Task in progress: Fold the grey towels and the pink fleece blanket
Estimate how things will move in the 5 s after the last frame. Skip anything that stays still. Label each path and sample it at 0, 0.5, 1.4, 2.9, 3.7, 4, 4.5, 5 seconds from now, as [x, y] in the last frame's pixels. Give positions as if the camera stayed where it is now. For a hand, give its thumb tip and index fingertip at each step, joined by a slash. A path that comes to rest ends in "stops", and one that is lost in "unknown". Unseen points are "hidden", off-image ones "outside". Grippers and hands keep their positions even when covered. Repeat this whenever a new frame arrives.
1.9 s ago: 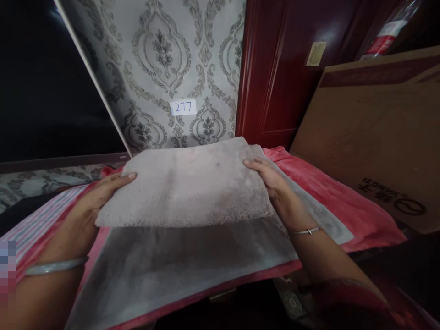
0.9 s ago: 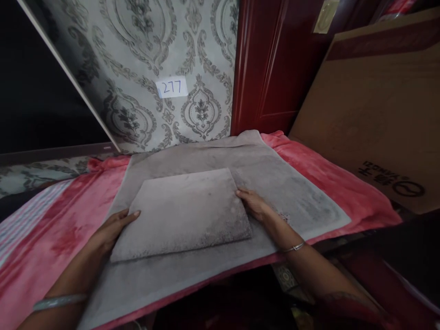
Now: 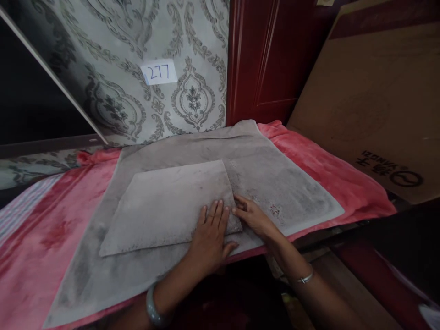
small folded grey towel: [174, 205] [174, 205] [174, 205] hidden [184, 220] [185, 221] [182, 219] [184, 211]
left hand: [234, 241]/[230, 209] [185, 240]/[174, 214] [158, 228]/[156, 208] [144, 245]/[177, 234] [158, 240]/[154, 227] [160, 242]/[156, 228] [145, 233]/[143, 221] [146, 190]/[150, 185]

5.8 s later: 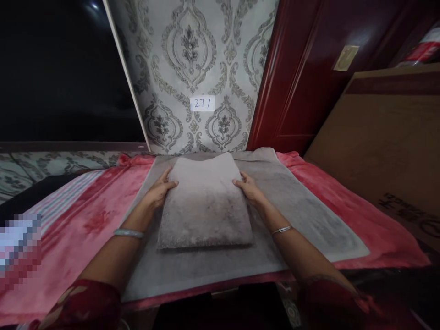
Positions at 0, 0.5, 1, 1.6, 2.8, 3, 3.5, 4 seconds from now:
left hand: [179, 186]/[174, 170] [183, 185]/[182, 175] [183, 186]/[182, 177] [224, 258]/[234, 241] [180, 261]/[190, 243] [179, 262]/[190, 244] [186, 257]/[192, 249] unknown

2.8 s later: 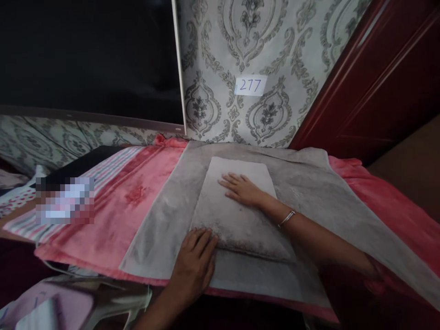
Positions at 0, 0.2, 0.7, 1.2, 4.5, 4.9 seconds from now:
right hand: [226, 195]/[218, 183] [219, 200]/[211, 188] [214, 173]/[208, 168] [229, 175]/[227, 167] unknown

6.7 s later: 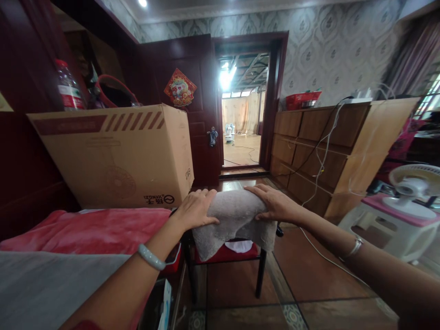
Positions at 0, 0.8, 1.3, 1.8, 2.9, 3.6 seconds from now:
left hand: [217, 222]/[216, 197] [202, 222]/[209, 195] [203, 224]/[209, 194] [168, 251]/[174, 215] unknown
right hand: [254, 218]/[242, 188] [262, 220]/[247, 189] [262, 219]/[246, 189] [228, 219]/[222, 189] unknown

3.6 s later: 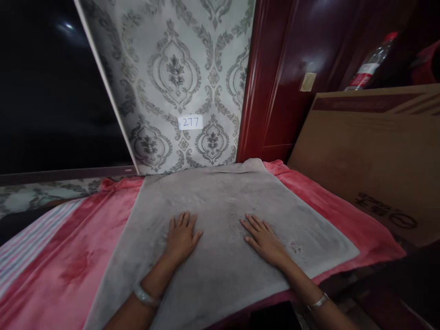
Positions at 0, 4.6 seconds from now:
left hand: [199, 231]/[195, 216] [151, 211]/[143, 213]
right hand: [244, 237]/[239, 222] [281, 189]/[278, 185]

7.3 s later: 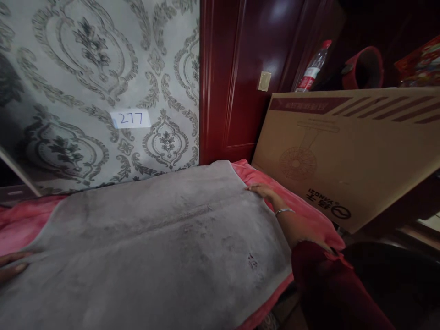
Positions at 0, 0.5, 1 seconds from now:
large grey towel with emblem: [162, 243] [164, 244] [170, 245]
right hand: [248, 186]/[247, 188] [250, 185]/[250, 189] [243, 199]/[240, 195]

